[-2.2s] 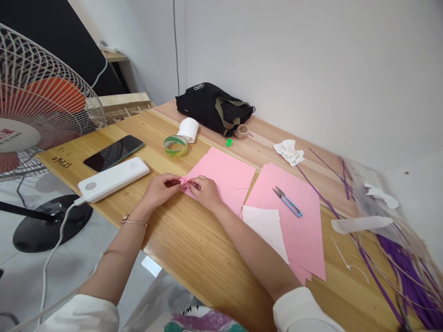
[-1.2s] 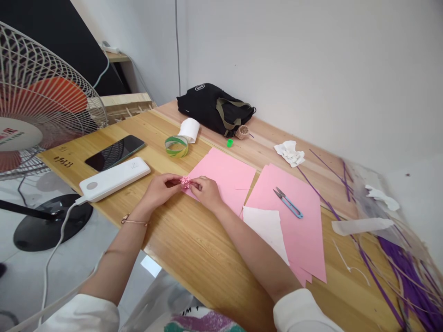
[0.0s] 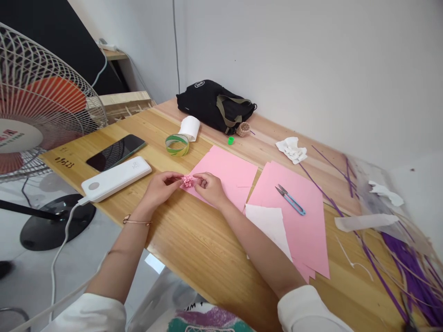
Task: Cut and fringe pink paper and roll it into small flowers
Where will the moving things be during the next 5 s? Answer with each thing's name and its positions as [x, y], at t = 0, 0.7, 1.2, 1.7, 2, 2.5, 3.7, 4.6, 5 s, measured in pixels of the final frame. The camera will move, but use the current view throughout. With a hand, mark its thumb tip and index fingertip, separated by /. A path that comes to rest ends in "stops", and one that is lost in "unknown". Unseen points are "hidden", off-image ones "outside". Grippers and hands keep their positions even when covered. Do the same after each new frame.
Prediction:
flat white tissue sheet: [269, 229] [269, 229] [269, 229] [269, 229] [269, 229] [269, 229] [261, 234] [206, 189] [206, 190]
left hand: [186, 181]/[184, 179] [190, 183]/[186, 180] [191, 183]/[186, 179] [192, 185]/[188, 180] [191, 184]/[188, 178] [191, 184]/[188, 176] [180, 191]/[190, 184] [193, 208]/[189, 192] [192, 207]/[190, 192]
right hand: [195, 185]/[190, 178] [192, 187]/[188, 183] [195, 185]/[188, 180] [192, 186]/[188, 185] [191, 186]/[187, 184] [195, 183]/[189, 177] [264, 229]/[254, 224] [205, 183]/[194, 177] [205, 184]/[193, 180]

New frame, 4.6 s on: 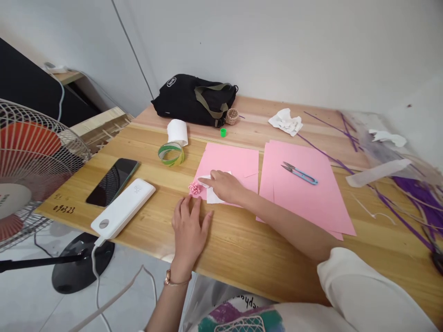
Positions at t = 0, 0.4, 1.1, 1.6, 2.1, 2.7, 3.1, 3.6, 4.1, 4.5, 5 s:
flat white tissue sheet: [216, 191] [216, 192] [226, 211] [229, 213] [294, 203] [312, 204] [302, 195] [281, 196] [276, 191] [290, 181] [328, 195]
left hand: [209, 213]/[201, 199] [208, 212]/[201, 198] [209, 213]/[202, 199] [208, 213]/[202, 200] [225, 220]/[223, 211] [273, 184]/[270, 180] [287, 197]/[281, 185] [273, 185]/[272, 189] [274, 189]/[273, 196] [271, 188]/[276, 177] [261, 183]/[263, 175]
right hand: [213, 184]/[199, 182] [213, 186]/[199, 185] [216, 201]/[204, 197] [219, 199]/[209, 197] [302, 196]/[289, 192] [319, 196]/[311, 195] [311, 195]/[297, 189] [286, 187]/[276, 178] [284, 190]/[272, 182] [300, 182]/[290, 176] [332, 192]/[336, 183]

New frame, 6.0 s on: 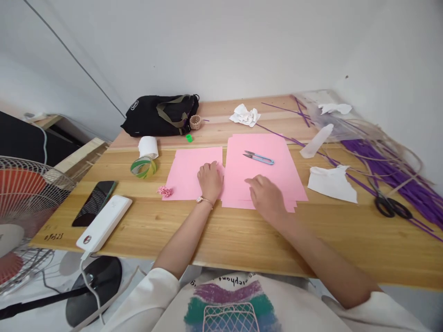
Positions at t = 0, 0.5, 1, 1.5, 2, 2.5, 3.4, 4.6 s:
blue thread snips: [259, 158] [259, 158] [259, 158] [258, 156] [257, 156] [254, 147] [247, 157] [248, 157]
small pink paper piece: [216, 164] [245, 168] [240, 161] [231, 151] [229, 151] [226, 150] [225, 147] [229, 148]
left hand: [217, 171]/[218, 164] [245, 170]/[239, 155] [240, 165]/[236, 163] [232, 157]/[231, 161] [229, 157]/[228, 160] [227, 155]/[225, 159] [223, 152]/[220, 159] [229, 154]/[227, 161]
right hand: [254, 187]/[246, 183] [256, 181]/[252, 181] [249, 163]/[253, 165] [271, 159]/[269, 160] [268, 163]/[268, 162] [252, 157]/[250, 156] [250, 152]/[245, 165] [249, 152]/[246, 164]

